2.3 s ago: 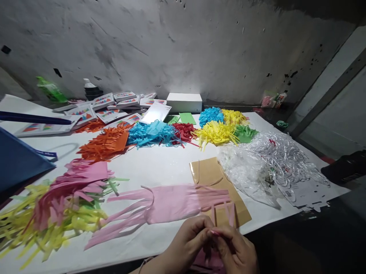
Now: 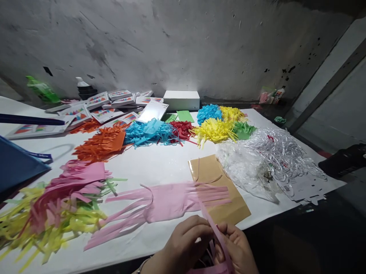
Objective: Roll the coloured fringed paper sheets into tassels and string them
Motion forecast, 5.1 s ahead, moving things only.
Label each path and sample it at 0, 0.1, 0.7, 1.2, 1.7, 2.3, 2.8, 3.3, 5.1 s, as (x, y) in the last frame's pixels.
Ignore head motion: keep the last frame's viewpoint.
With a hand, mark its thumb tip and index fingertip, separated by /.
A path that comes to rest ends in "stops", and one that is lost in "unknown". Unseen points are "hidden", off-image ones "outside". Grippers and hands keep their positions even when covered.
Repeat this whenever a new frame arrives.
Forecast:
pink paper tassel: (213, 257) (213, 258) (203, 259) (212, 248) (265, 225) (209, 239) (210, 243) (210, 244) (35, 229)
pink fringed paper sheet: (169, 201) (169, 201) (169, 201) (169, 201) (169, 201) (169, 201) (169, 201) (169, 201) (160, 207)
left hand: (208, 237)/(215, 236) (210, 236)/(211, 237) (214, 239)/(207, 237) (209, 226)/(208, 233) (200, 217)/(197, 222) (203, 222)/(201, 230) (204, 223)/(201, 231) (208, 230)/(203, 236) (28, 182)/(23, 169)
right hand: (215, 230)/(214, 238) (215, 230)/(214, 241) (211, 236)/(210, 246) (222, 236)/(213, 231) (241, 224)/(233, 215) (213, 233)/(206, 230) (213, 234)/(206, 233) (215, 237)/(207, 233) (169, 227)/(166, 213)

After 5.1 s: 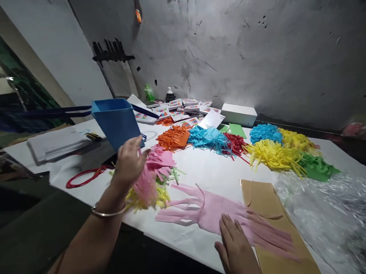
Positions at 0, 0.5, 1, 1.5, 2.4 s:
pink paper tassel: (146, 185) (135, 183) stops
pink fringed paper sheet: (220, 214) (228, 234) (226, 239) (223, 231) (227, 250)
left hand: (156, 154)/(154, 144) (220, 269)/(222, 253) (205, 243)/(213, 242) (208, 221)/(211, 226) (211, 241)/(212, 248)
right hand: (220, 239)/(218, 221) (231, 270)/(226, 257) (240, 252)/(236, 251) (229, 248)/(229, 231) (240, 260)/(234, 255)

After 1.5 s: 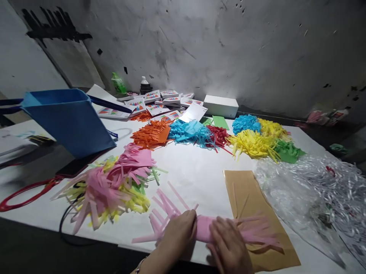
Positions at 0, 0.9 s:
pink fringed paper sheet: (205, 228) (208, 248)
left hand: (191, 219)/(195, 222) (194, 239)/(195, 245)
right hand: (212, 241)/(211, 225) (223, 250)/(217, 247)

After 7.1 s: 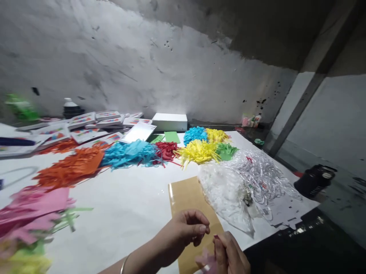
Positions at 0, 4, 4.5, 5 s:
stack of pink fringed sheets: (33, 213) (33, 213) (33, 213) (165, 146)
left hand: (210, 231)/(207, 230) (163, 162)/(163, 158) (156, 161)/(157, 158) (151, 158)/(155, 153)

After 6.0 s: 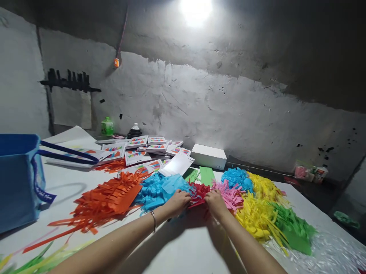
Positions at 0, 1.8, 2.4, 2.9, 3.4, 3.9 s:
left hand: (191, 205)/(190, 202) outside unknown
right hand: (200, 201)/(203, 201) outside unknown

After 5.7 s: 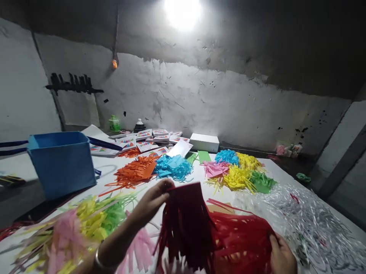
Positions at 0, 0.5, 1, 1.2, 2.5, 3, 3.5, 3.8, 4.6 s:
stack of red fringed sheets: (186, 219) (196, 154) (196, 167) stops
red fringed paper sheet: (243, 242) (233, 243) (220, 244) (214, 245) (221, 265) (238, 251) (198, 266) (200, 273) outside
left hand: (174, 192)/(176, 191) (199, 150)/(199, 147) (220, 231)/(225, 231) (210, 264)/(212, 263) (223, 257)/outside (190, 264)/(199, 258) outside outside outside

